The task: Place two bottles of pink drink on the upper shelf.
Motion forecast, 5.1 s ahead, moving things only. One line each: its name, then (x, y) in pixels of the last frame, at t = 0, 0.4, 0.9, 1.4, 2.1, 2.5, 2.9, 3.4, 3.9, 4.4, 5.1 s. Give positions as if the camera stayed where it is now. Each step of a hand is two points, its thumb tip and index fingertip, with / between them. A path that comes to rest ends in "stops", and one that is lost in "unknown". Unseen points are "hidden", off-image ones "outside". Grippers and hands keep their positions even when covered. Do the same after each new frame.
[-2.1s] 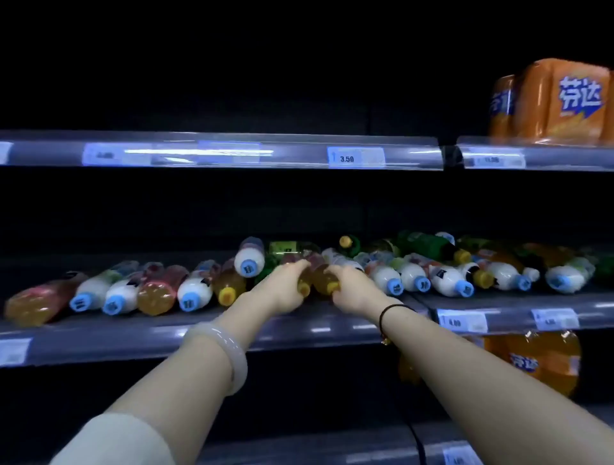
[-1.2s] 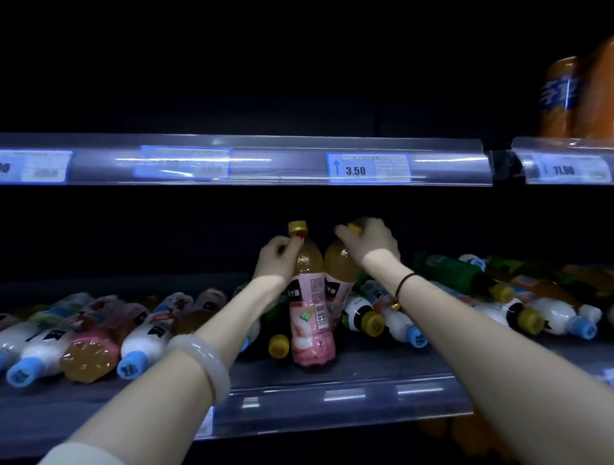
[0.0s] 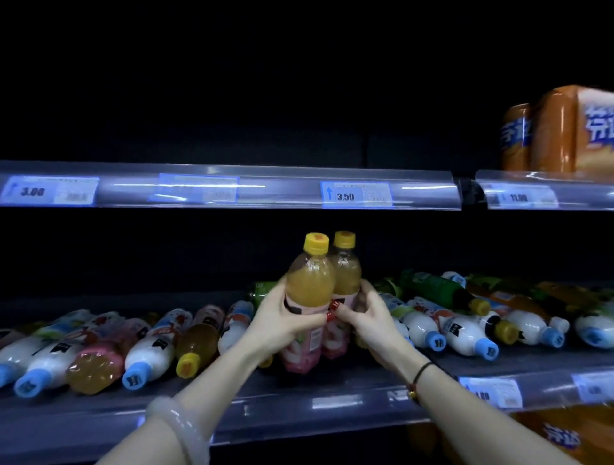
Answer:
pink peach drink bottle: (307, 305) (230, 310) (38, 107) (95, 50) (137, 111) (130, 103) stops
pink peach drink bottle: (342, 292) (301, 296) (133, 102) (162, 65) (176, 108) (172, 102) stops
pink peach drink bottle: (107, 357) (107, 357) (107, 357) (107, 357) (107, 357) (108, 347) (108, 338) (117, 361) (151, 310) (143, 321) (127, 316)
pink peach drink bottle: (200, 339) (200, 339) (200, 339) (200, 339) (200, 339) (200, 339) (194, 332) (201, 304) (199, 302) (206, 301) (204, 308)
left hand: (324, 317)/(316, 287) (255, 299)/(262, 290) (19, 48)/(72, 87) (99, 14)/(99, 34) (149, 117)/(126, 112) (126, 307)/(123, 303) (125, 367)/(122, 348) (132, 344)/(124, 352) (125, 337)/(131, 323) (144, 349)/(144, 343) (142, 335)/(135, 312)
right hand: (330, 307)/(337, 282) (291, 307)/(307, 278) (30, 47)/(156, 103) (132, 40)/(157, 58) (162, 108)/(190, 108) (85, 281)/(104, 285) (179, 364)/(193, 345) (189, 259)/(200, 264) (178, 255)/(189, 251) (180, 308)/(214, 281) (187, 335)/(202, 302)

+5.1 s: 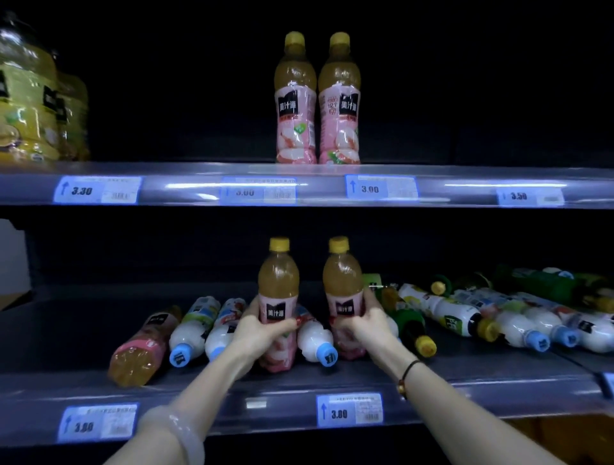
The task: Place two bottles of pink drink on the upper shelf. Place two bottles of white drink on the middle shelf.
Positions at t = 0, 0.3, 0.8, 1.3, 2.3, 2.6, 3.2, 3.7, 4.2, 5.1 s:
pink peach drink bottle: (278, 305) (291, 293) (388, 50) (396, 113) (386, 111) stops
pink peach drink bottle: (344, 299) (348, 297) (447, 67) (436, 115) (430, 111) stops
white bottle with red label: (314, 337) (314, 337) (314, 337) (314, 337) (314, 337) (308, 334) (310, 300) (304, 295) (291, 285) (275, 255)
white bottle with red label: (388, 324) (388, 324) (388, 324) (388, 324) (388, 324) (339, 323) (346, 306) (336, 297) (321, 285) (315, 253)
white bottle with green label: (194, 330) (194, 330) (194, 330) (194, 330) (194, 330) (194, 330) (194, 330) (194, 330) (194, 330) (207, 333)
white bottle with red label: (225, 328) (225, 328) (225, 328) (225, 328) (225, 328) (225, 328) (225, 328) (225, 328) (225, 328) (241, 319)
left hand: (298, 323)/(282, 301) (323, 323)/(298, 283) (432, 20)/(383, 54) (419, 101)/(387, 117) (395, 277)/(395, 267) (303, 323)/(313, 323) (315, 278)/(306, 278) (304, 305)/(299, 282) (301, 296)/(289, 278) (201, 349)/(219, 326)
right hand: (339, 324)/(345, 294) (328, 321)/(348, 274) (430, 96)/(438, 63) (429, 131)/(427, 121) (410, 274)/(402, 270) (345, 340)/(320, 321) (341, 257)/(331, 267) (323, 294)/(324, 280) (314, 290)/(326, 278) (242, 340)/(233, 299)

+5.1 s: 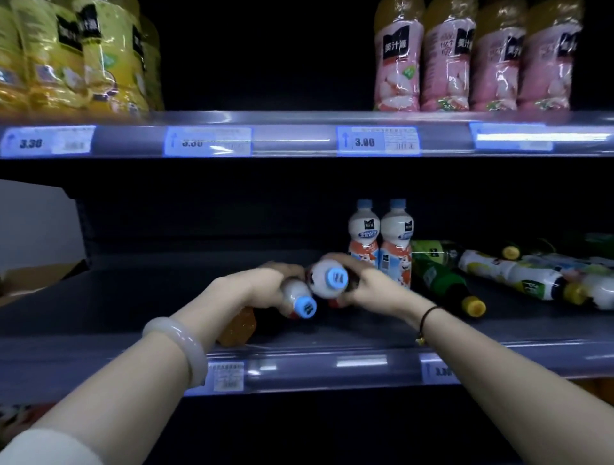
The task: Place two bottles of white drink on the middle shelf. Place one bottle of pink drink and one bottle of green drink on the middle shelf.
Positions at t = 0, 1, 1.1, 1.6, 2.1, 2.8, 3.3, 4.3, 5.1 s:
pink peach drink bottle: (237, 324) (237, 324) (237, 324) (237, 324) (252, 307) (311, 279) (327, 264) (343, 263) outside
white bottle with green label: (293, 295) (362, 266) (371, 265) (373, 258) stops
white bottle with red label: (329, 281) (402, 267) (411, 266) stops
green soda bottle with yellow cap: (443, 283) (443, 283) (443, 283) (443, 283) (443, 283) (475, 259) (462, 251) (469, 256) (469, 256)
left hand: (292, 310)/(304, 288) (375, 273)/(357, 249) (386, 273)/(365, 248) (297, 256)/(285, 255) (272, 305)/(248, 282) (319, 276)/(304, 281) (338, 282)/(311, 258) (366, 288)/(342, 260) outside
right hand: (333, 301)/(320, 261) (393, 260)/(403, 244) (405, 260)/(412, 246) (411, 258)/(413, 242) (448, 251)/(438, 260) (466, 264)/(476, 252) (461, 196)/(471, 191) (411, 249)/(426, 229) outside

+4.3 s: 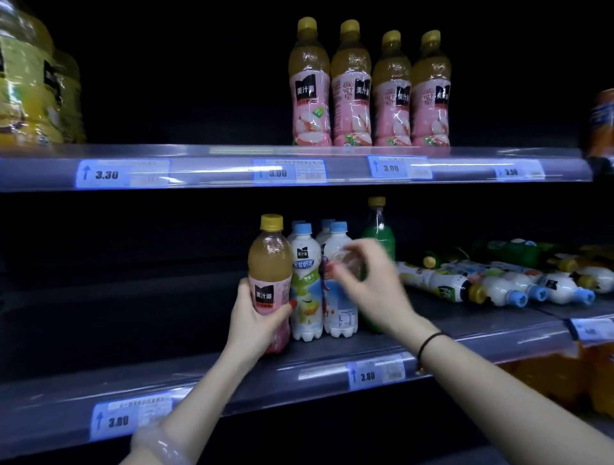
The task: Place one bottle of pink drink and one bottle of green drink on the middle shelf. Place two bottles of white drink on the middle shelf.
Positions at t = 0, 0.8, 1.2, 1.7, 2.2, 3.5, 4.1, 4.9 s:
pink peach drink bottle: (271, 284) (528, 54) (477, 88) (475, 91) (467, 99) stops
white bottle with red label: (496, 290) (496, 290) (496, 290) (496, 290) (486, 281) (469, 264) (479, 262) (486, 261)
white bottle with green label: (521, 284) (521, 284) (521, 284) (521, 284) (513, 274) (505, 260) (505, 260) (519, 261)
left hand: (294, 306)/(271, 280) (520, 88)/(512, 63) (493, 104)/(466, 106) (495, 120)/(472, 113) (493, 308)/(482, 274) (471, 263)/(466, 251) (486, 258)/(473, 248) (494, 258)/(479, 246)
right hand: (329, 267)/(343, 247) (524, 54)/(528, 46) (478, 84)/(471, 87) (475, 110)/(472, 106) (497, 288)/(498, 279) (500, 221)/(481, 239) (491, 256)/(490, 246) (507, 261)/(509, 246)

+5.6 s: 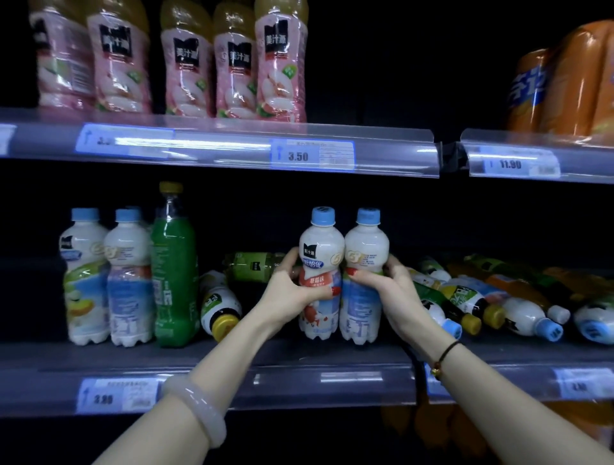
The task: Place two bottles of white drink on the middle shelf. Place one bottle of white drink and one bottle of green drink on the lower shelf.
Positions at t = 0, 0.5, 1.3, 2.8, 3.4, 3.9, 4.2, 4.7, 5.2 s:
white bottle with red label: (320, 273) (120, 288) outside (61, 263) (64, 238) stops
white bottle with green label: (364, 276) (199, 287) outside (49, 273) (38, 274) (44, 274) stops
white lemon drink bottle with yellow cap: (219, 305) (219, 305) (219, 305) (219, 305) (219, 305) (219, 305) (223, 306) (275, 265) (258, 264)
light green drink bottle with black cap: (253, 267) (253, 267) (253, 267) (253, 267) (253, 267) (253, 267) (253, 267) (253, 267) (235, 261)
left hand: (334, 293)/(322, 254) (149, 319)/(146, 261) outside (54, 281)/(73, 264) (47, 274)/(51, 253) (158, 303)/(159, 296) (219, 317)/(244, 285) (291, 283)/(272, 262) (277, 263)/(257, 255)
right hand: (348, 276)/(357, 255) (181, 287)/(193, 261) outside (4, 277)/(62, 270) outside/(48, 262) (181, 298)/(192, 293) (236, 321)/(244, 324) (313, 215)/(303, 229) (277, 275)/(280, 268)

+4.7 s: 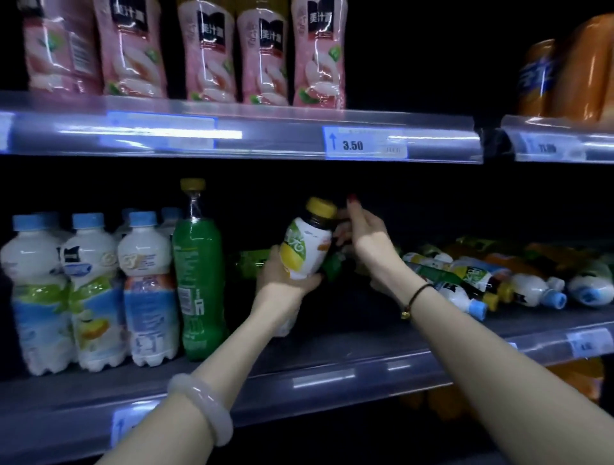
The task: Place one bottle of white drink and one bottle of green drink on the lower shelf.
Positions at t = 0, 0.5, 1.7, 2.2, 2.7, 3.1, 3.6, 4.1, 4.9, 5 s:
white lemon drink bottle with yellow cap: (300, 261) (278, 261) (255, 262) (266, 263) (295, 264) (272, 300) outside outside outside outside
light green drink bottle with black cap: (253, 264) (248, 259) (291, 253) (321, 266) (343, 271) (341, 323) outside outside outside outside
left hand: (324, 278)/(298, 258) (300, 259)/(278, 252) (279, 260)/(255, 252) (290, 262)/(264, 254) (314, 279)/(296, 256) (309, 322)/(273, 291) outside outside outside outside
right hand: (342, 207)/(334, 222) (291, 271)/(291, 263) (304, 236)/(310, 235) (304, 206)/(307, 207) (326, 249)/(337, 239) (324, 275)/(323, 264) outside outside outside outside

